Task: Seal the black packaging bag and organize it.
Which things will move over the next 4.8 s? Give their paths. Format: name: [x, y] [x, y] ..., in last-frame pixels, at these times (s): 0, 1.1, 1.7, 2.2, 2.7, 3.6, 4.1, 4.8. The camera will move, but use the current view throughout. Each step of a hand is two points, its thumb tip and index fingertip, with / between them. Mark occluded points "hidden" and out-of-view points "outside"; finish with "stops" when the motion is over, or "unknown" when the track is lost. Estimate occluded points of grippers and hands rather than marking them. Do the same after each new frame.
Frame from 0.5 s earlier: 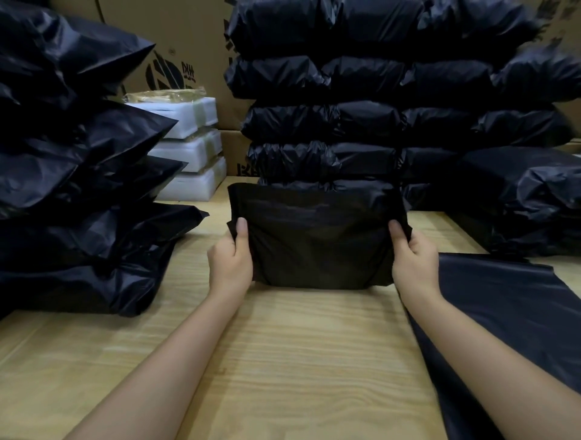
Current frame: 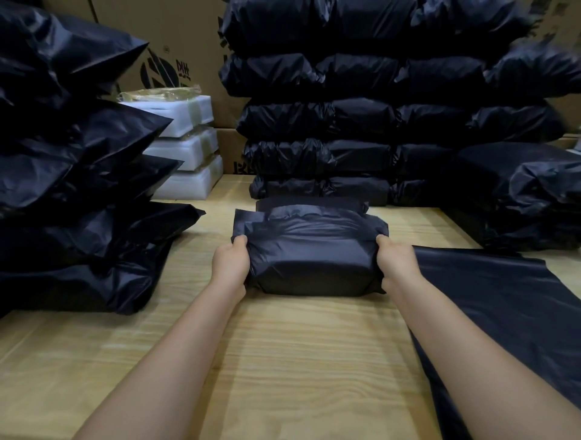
filled black plastic mailer bag: [313, 251] [312, 247] [311, 248] [309, 255] [317, 265] [311, 269] [316, 269] [502, 108]
left hand: [243, 237]/[251, 247] [309, 221]/[298, 207] [281, 220]/[271, 227] [271, 228]/[267, 241] [307, 229]/[274, 207] [272, 246]/[259, 251] [269, 257]/[278, 252] [238, 247]/[257, 246]
right hand: [379, 236]/[375, 248] [305, 228]/[307, 210] [344, 227]/[348, 222] [347, 229]/[344, 234] [320, 208]/[324, 198] [355, 241]/[348, 243] [356, 241]/[339, 244] [549, 85]/[544, 135]

